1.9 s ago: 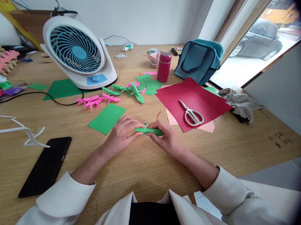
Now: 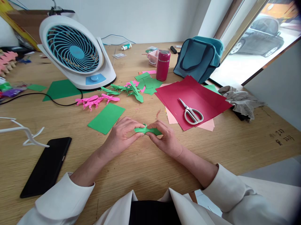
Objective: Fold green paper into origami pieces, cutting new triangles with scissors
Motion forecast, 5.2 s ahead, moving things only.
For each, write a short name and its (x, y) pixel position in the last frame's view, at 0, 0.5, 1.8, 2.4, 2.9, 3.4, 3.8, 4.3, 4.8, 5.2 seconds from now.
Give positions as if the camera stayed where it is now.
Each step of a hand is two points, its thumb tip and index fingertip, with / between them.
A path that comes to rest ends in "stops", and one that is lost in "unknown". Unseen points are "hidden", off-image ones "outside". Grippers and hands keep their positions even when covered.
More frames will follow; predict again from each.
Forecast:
green origami figure: (147, 130) (147, 130) (143, 129) (145, 132) (143, 132) (145, 128) (137, 108) (128, 95) (131, 95) (131, 95)
left hand: (143, 133)/(144, 128) (143, 133)/(144, 128) (138, 130)/(141, 127) (136, 127)/(140, 121) (125, 134)/(128, 132) (124, 135)/(129, 133) (123, 134)/(127, 131) (125, 135)/(129, 134) stops
right hand: (148, 133)/(148, 130) (147, 133)/(149, 130) (148, 132)/(149, 123) (153, 126)/(152, 124) (144, 135)/(144, 127) (146, 131)/(145, 122) (136, 111)/(137, 105) (126, 98)/(127, 94) (132, 99)/(133, 95) (153, 109)/(151, 107)

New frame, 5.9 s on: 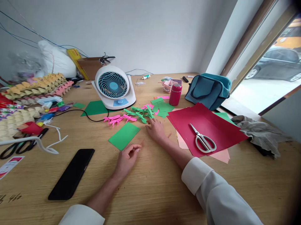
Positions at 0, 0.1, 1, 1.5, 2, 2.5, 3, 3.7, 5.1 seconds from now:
left hand: (138, 149)/(141, 148) (138, 144)/(141, 143) (138, 117)/(140, 116) (137, 119)/(140, 118) (138, 120)/(140, 119) (137, 121)/(140, 119) (138, 120)/(140, 119) (138, 120)/(140, 119) (138, 116)/(142, 114)
right hand: (148, 125)/(147, 123) (146, 122)/(146, 119) (142, 119)/(142, 117) (142, 121)/(142, 119) (142, 122)/(141, 120) (142, 121)/(141, 121) (142, 121)/(142, 120) (142, 121)/(141, 120) (143, 119)/(143, 117)

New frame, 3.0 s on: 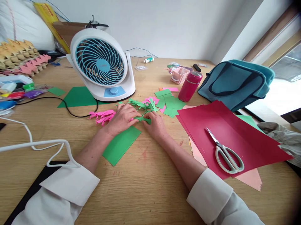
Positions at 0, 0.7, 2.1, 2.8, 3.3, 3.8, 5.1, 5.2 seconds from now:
left hand: (138, 119)/(141, 117) (138, 120)/(141, 118) (138, 114)/(145, 112) (144, 160)/(147, 160) (142, 158)/(145, 159) (143, 157)/(145, 158) (133, 152)/(134, 154) (129, 150)/(130, 151)
right hand: (143, 121)/(143, 119) (144, 121)/(143, 119) (145, 118)/(146, 116) (160, 124)/(158, 123) (150, 128)/(151, 121) (144, 121)/(144, 116) (157, 129)/(153, 128) (159, 129)/(155, 129)

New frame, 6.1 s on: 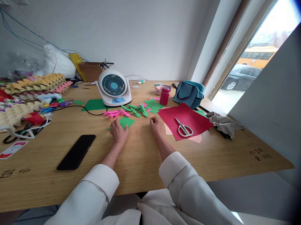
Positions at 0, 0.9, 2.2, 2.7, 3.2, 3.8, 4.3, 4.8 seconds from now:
green paper sheet: (123, 123) (125, 123) (131, 132) (130, 134) (133, 134) (142, 135) stops
left hand: (126, 125)/(119, 119) (125, 126)/(121, 120) (133, 138)/(129, 131) (132, 137)/(124, 127) (134, 131)/(130, 130) (139, 129)/(137, 128) (137, 128)/(136, 129) (132, 126)/(133, 130)
right hand: (152, 120)/(150, 120) (158, 130)/(158, 131) (157, 133)/(155, 134) (157, 134)/(155, 135) (156, 134)/(154, 135) (151, 127)/(151, 125) (152, 126)/(151, 125) (153, 125)/(154, 128)

